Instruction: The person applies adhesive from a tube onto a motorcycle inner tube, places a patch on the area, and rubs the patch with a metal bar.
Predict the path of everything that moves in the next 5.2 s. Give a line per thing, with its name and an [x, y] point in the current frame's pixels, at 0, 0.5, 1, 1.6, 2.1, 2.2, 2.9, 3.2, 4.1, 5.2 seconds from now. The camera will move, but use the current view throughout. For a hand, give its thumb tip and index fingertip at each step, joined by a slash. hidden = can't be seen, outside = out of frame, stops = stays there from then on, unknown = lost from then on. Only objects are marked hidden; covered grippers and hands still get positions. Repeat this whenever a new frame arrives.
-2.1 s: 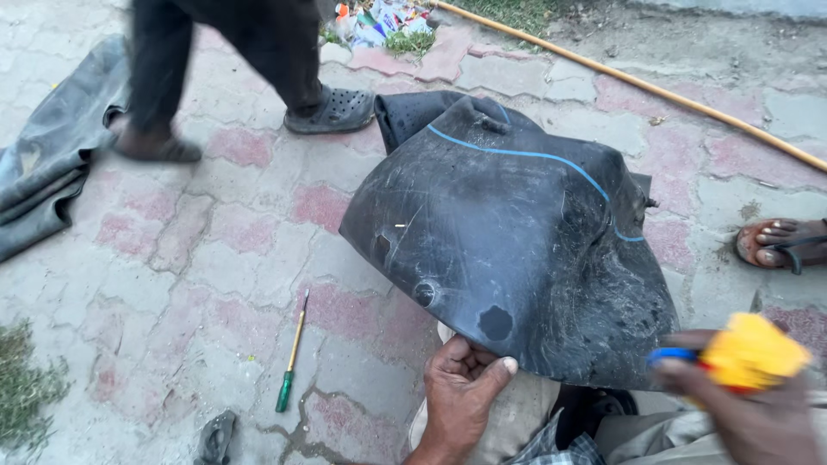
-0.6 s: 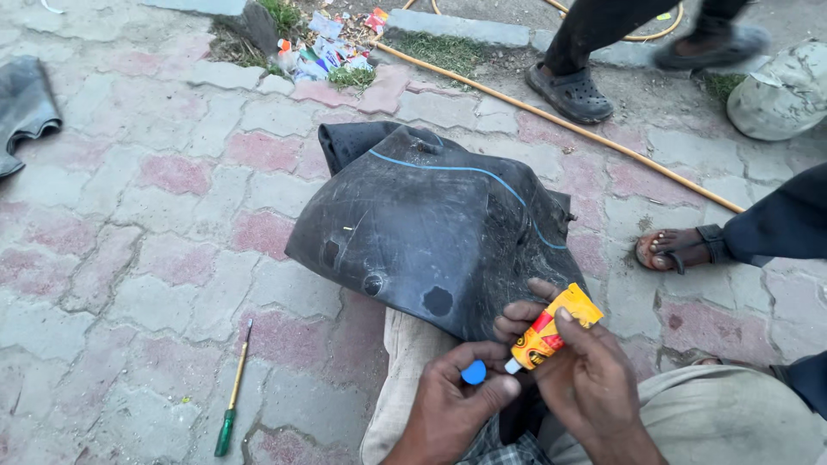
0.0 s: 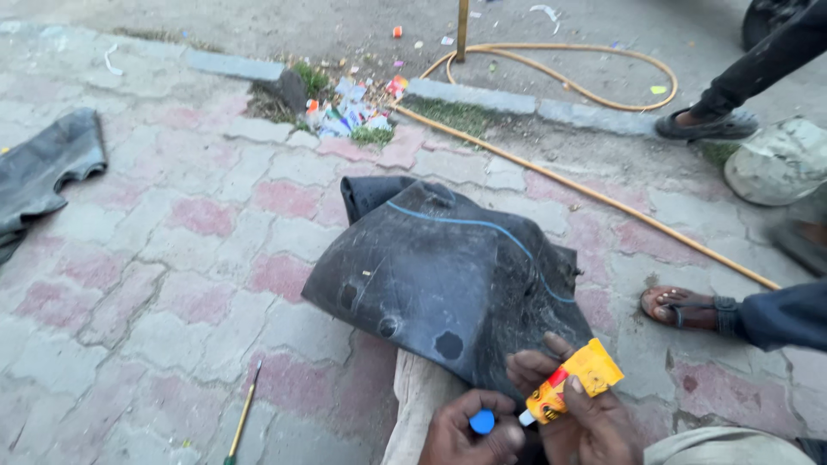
yellow adhesive tube: [569, 382] [540, 414] [523, 394] [530, 414] [522, 345] [521, 343] [500, 322] [499, 320] [498, 320] [494, 306]
round blue repair patch: [482, 421] [462, 428] [433, 427] hidden hidden hidden hidden hidden hidden hidden
left hand: [515, 431]/[511, 415] [487, 425]/[494, 428] [465, 413]/[470, 401] [476, 438]/[470, 425] [465, 379]/[454, 353] [462, 368]/[457, 347] [448, 337]/[448, 322] [452, 341]/[443, 313] [446, 333]/[449, 319] [437, 331]/[438, 321]
right hand: [573, 381]/[551, 341] [542, 421]/[540, 372] [542, 388]/[530, 363] [546, 416]/[541, 384] [539, 345]/[527, 314] [537, 342]/[525, 315] [517, 318]/[504, 301] [514, 316]/[502, 300] [511, 315]/[497, 303] [506, 301]/[498, 287]

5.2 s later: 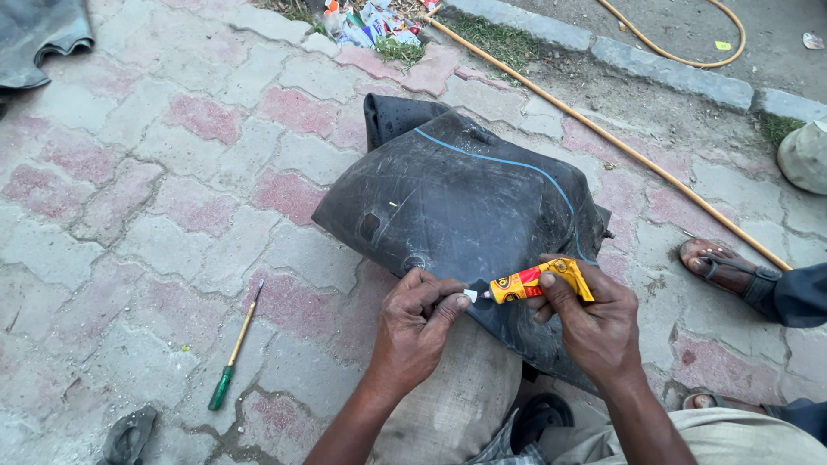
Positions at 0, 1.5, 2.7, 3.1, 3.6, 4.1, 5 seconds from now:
yellow adhesive tube: [531, 280] [528, 261] [564, 278] [549, 290] [544, 289] [547, 293] outside
left hand: [467, 299]/[469, 288] [465, 294]/[467, 287] [491, 298]/[498, 280] [487, 309]/[493, 295] [484, 306]/[470, 256] [489, 304]/[497, 293] [457, 302]/[454, 287]
right hand: [548, 278]/[539, 261] [540, 270]/[534, 240] [591, 282]/[575, 260] [573, 290]/[559, 270] [570, 293]/[556, 273] [564, 290]/[545, 279] outside

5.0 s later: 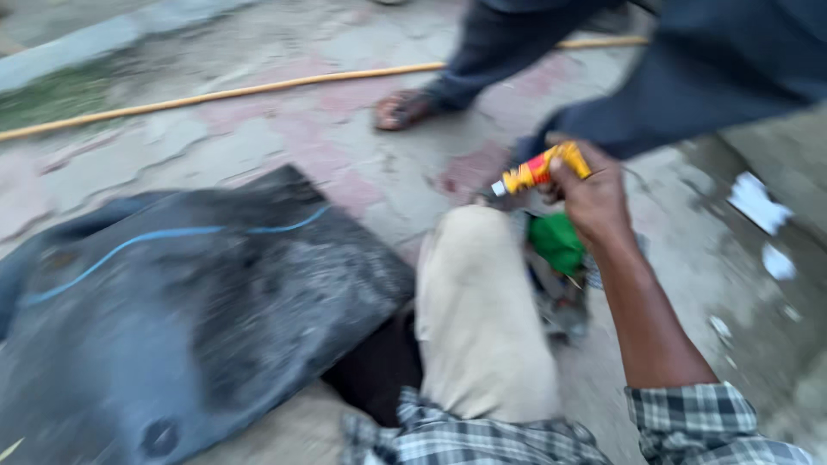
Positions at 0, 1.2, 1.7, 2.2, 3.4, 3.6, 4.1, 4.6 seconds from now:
left hand: [226, 410]/[208, 403] outside outside outside outside stops
right hand: [553, 161]/[548, 144] outside outside outside outside outside outside outside

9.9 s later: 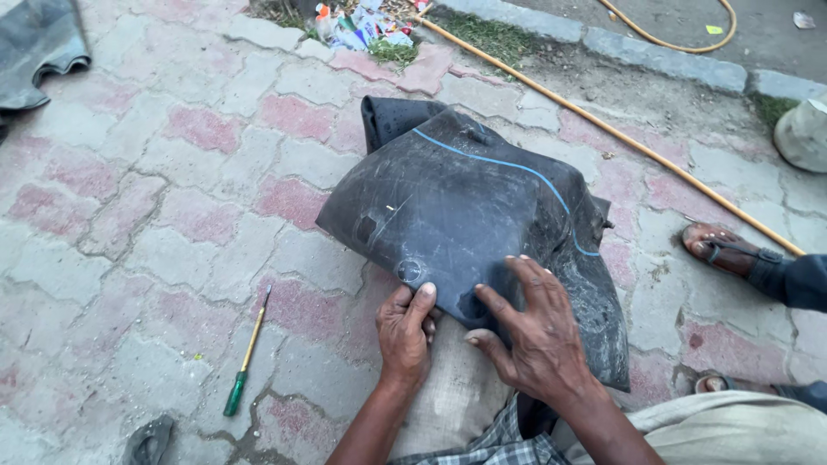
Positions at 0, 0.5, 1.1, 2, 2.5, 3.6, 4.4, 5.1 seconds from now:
left hand: [429, 285]/[438, 293] [426, 285]/[434, 296] [412, 288]/[414, 306] [538, 355]/[537, 320] [540, 349]/[542, 333] [545, 354]/[542, 322] [531, 348]/[535, 328] [527, 356]/[522, 343]
right hand: [468, 340]/[481, 289] [472, 352]/[489, 304] [506, 343]/[522, 304] [560, 355]/[571, 318] [569, 370]/[577, 333] [570, 353]/[580, 324] [554, 360]/[575, 317] [552, 350]/[565, 316]

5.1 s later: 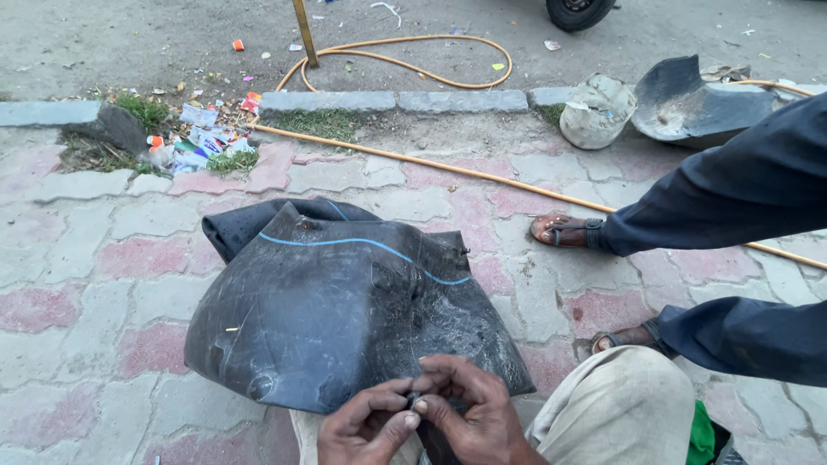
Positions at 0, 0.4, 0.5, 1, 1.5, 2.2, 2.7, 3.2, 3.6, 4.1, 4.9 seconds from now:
round blue repair patch: [413, 399] [410, 392] [407, 391] [405, 394] [403, 388] [401, 383] [404, 382] [410, 379] [409, 380] [421, 381] [422, 388]
left hand: [412, 415]/[405, 404] [416, 412]/[411, 399] [418, 412]/[415, 400] [411, 415]/[408, 401] [410, 408]/[409, 398] [411, 405]/[408, 393] [411, 405]/[407, 389] [401, 388]/[412, 381] [393, 378]/[407, 371] [412, 384]/[419, 389] [403, 388]/[410, 388]
right hand: [425, 403]/[425, 365] [426, 400]/[423, 370] [423, 398]/[420, 372] [422, 400]/[422, 371] [423, 392]/[423, 364] [420, 389]/[420, 360] [418, 386]/[419, 360] [426, 383]/[425, 358] [476, 347]/[473, 320] [437, 400]/[445, 346] [452, 404]/[443, 397]

